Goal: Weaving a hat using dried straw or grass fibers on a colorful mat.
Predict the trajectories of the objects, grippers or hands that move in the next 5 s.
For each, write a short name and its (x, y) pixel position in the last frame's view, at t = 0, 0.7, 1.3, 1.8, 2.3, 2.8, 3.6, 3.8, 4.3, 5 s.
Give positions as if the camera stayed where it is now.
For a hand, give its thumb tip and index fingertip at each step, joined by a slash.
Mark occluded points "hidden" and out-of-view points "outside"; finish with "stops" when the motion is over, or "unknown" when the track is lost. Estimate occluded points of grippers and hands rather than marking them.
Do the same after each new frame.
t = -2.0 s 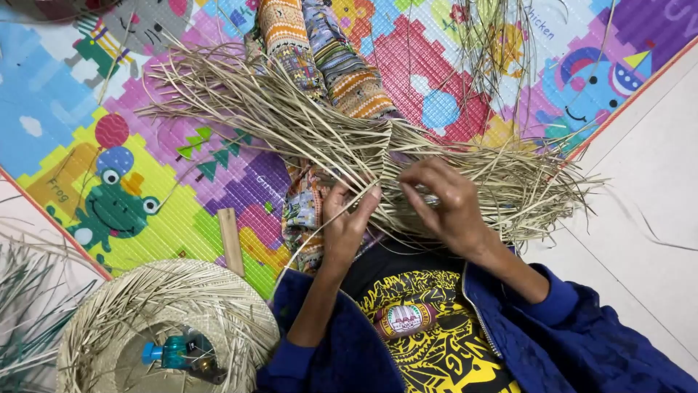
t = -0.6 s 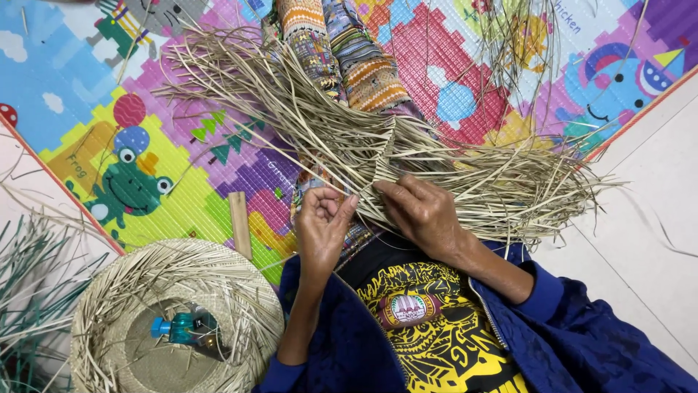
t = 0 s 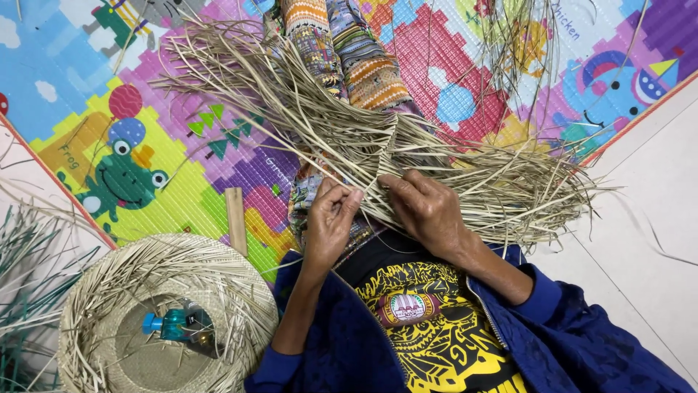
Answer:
left hand: (357, 191)/(362, 203) (377, 183)/(373, 197) (373, 190)/(378, 181) (369, 196)/(372, 195) (366, 195)/(366, 194) (374, 201)/(374, 199) (383, 197)/(382, 190) (383, 198)/(383, 192) (384, 198)/(385, 202) (377, 194)/(377, 194)
right hand: (395, 188)/(386, 179) (395, 189)/(389, 179) (398, 182)/(386, 174) (393, 180)/(379, 168) (397, 185)/(393, 179) (382, 194)/(377, 185) (400, 232)/(405, 225) (395, 214)/(401, 205) (361, 212)/(371, 209) (390, 211)/(394, 203)

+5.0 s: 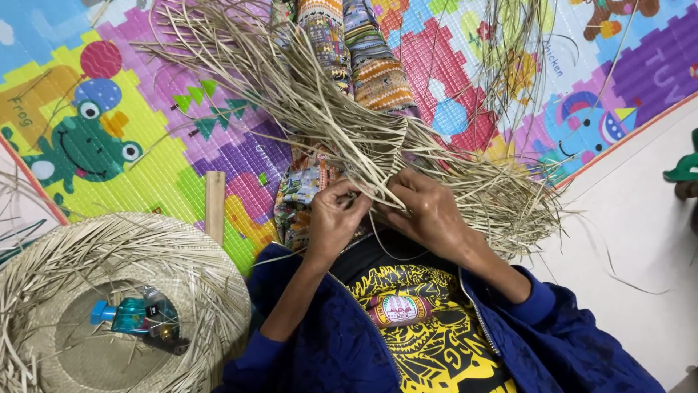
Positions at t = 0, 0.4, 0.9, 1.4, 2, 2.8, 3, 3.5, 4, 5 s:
right hand: (385, 212)/(390, 204) (395, 211)/(401, 200) (378, 200)/(388, 195) (377, 201)/(381, 178) (387, 200)/(387, 185) (394, 214)/(401, 202) (389, 210)/(401, 197) (403, 211)/(413, 200) (395, 219)/(400, 215) (413, 204)/(409, 189)

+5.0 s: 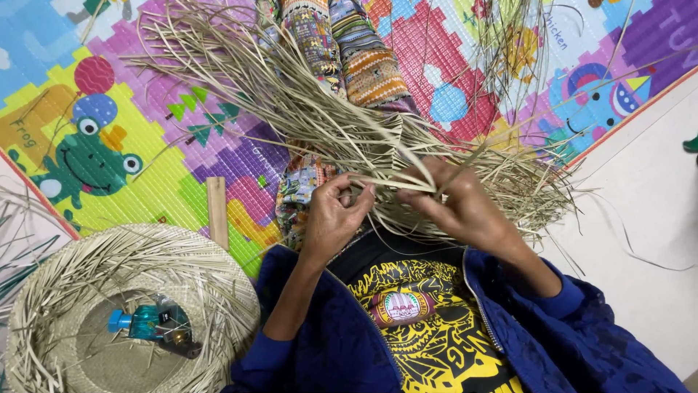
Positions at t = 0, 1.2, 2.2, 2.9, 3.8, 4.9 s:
right hand: (407, 200)/(402, 185) (389, 213)/(391, 206) (396, 229)/(400, 214) (398, 222)/(398, 216) (389, 191)/(400, 184) (401, 207)/(404, 193)

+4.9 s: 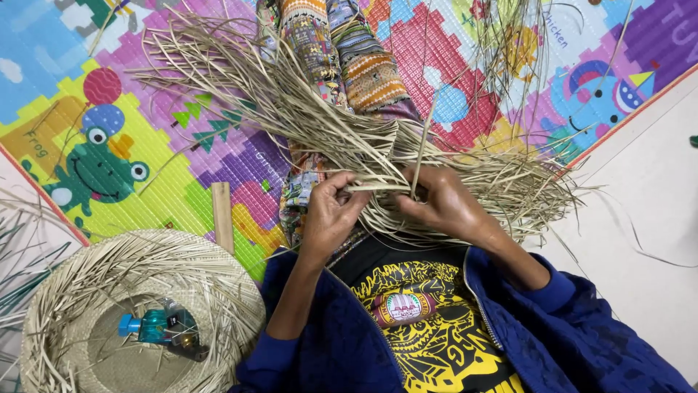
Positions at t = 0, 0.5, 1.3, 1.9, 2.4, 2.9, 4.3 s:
left hand: (375, 189)/(375, 187) (380, 189)/(380, 191) (379, 193)/(374, 188) (383, 194)/(380, 193) (381, 194)/(375, 194) (374, 187)/(372, 186) (367, 172)/(367, 180)
right hand: (399, 205)/(401, 192) (385, 201)/(389, 204) (395, 194)/(397, 186) (398, 203)/(393, 195) (555, 171)/(544, 161) unknown

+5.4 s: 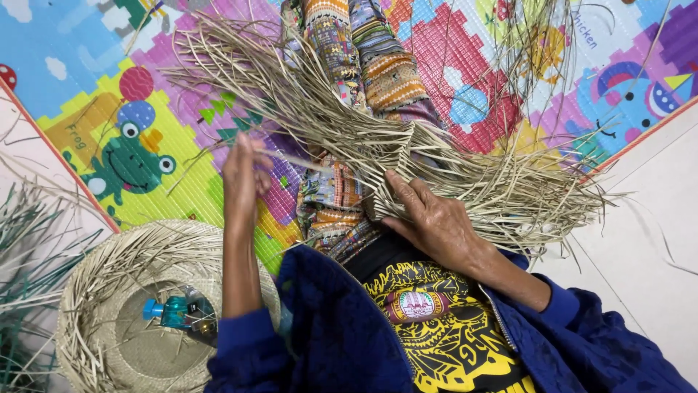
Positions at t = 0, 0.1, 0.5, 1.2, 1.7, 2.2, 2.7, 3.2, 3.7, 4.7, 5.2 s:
partly woven straw hat with long loose fibers: (400, 163) (400, 162) (404, 164) (404, 163) (402, 163) (403, 161) (403, 162) (390, 164) (385, 161) (397, 168) (398, 169)
left hand: (244, 135)/(268, 148) (273, 166)/(298, 184) (369, 194)/(374, 190) (377, 192)/(380, 185) (374, 192)/(371, 173) (374, 192)/(370, 182) (377, 192)/(378, 181) (363, 186)/(353, 173) (355, 192)/(345, 175) (388, 198)/(381, 196) (391, 195)/(388, 198)
right hand: (388, 218)/(388, 171) (388, 217)/(388, 168) (392, 217)/(392, 169) (393, 217)/(391, 167) (393, 218)/(377, 178) (391, 220)/(382, 175) (393, 212)/(383, 194) (408, 231)/(396, 228) (580, 185)/(626, 164) (403, 189)/(391, 179) (396, 191)/(397, 186)

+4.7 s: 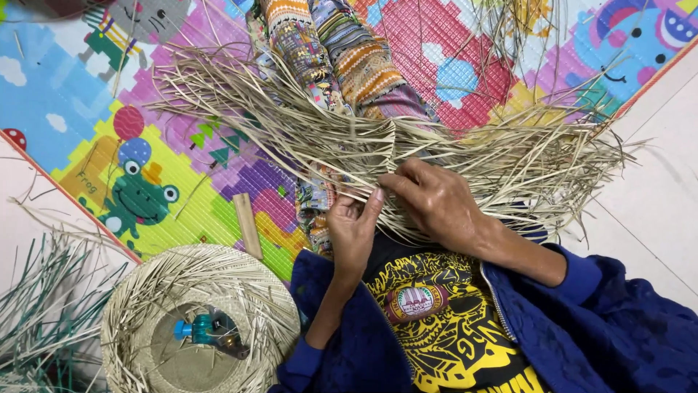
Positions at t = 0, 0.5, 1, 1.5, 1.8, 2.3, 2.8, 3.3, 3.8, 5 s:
partly woven straw hat with long loose fibers: (387, 164) (388, 165) (391, 168) (397, 172) (381, 172) (369, 165) (364, 166) (354, 171) (337, 165) (337, 168)
left hand: (383, 197)/(377, 195) (384, 195)/(382, 198) (390, 196)/(383, 194) (384, 191)/(369, 183) (347, 196)/(353, 195) (323, 215)/(317, 208) (337, 207)/(327, 208) (321, 210)/(334, 212) (296, 217)/(302, 214) (303, 218)/(309, 212)
right hand: (397, 184)/(382, 177) (391, 187)/(391, 182) (390, 187)/(401, 187) (310, 350)/(294, 350) (388, 215)/(384, 192) (376, 220)/(362, 191) (382, 223)/(360, 196) (383, 254)/(384, 216) (381, 255)/(353, 225) (383, 249)/(355, 222)

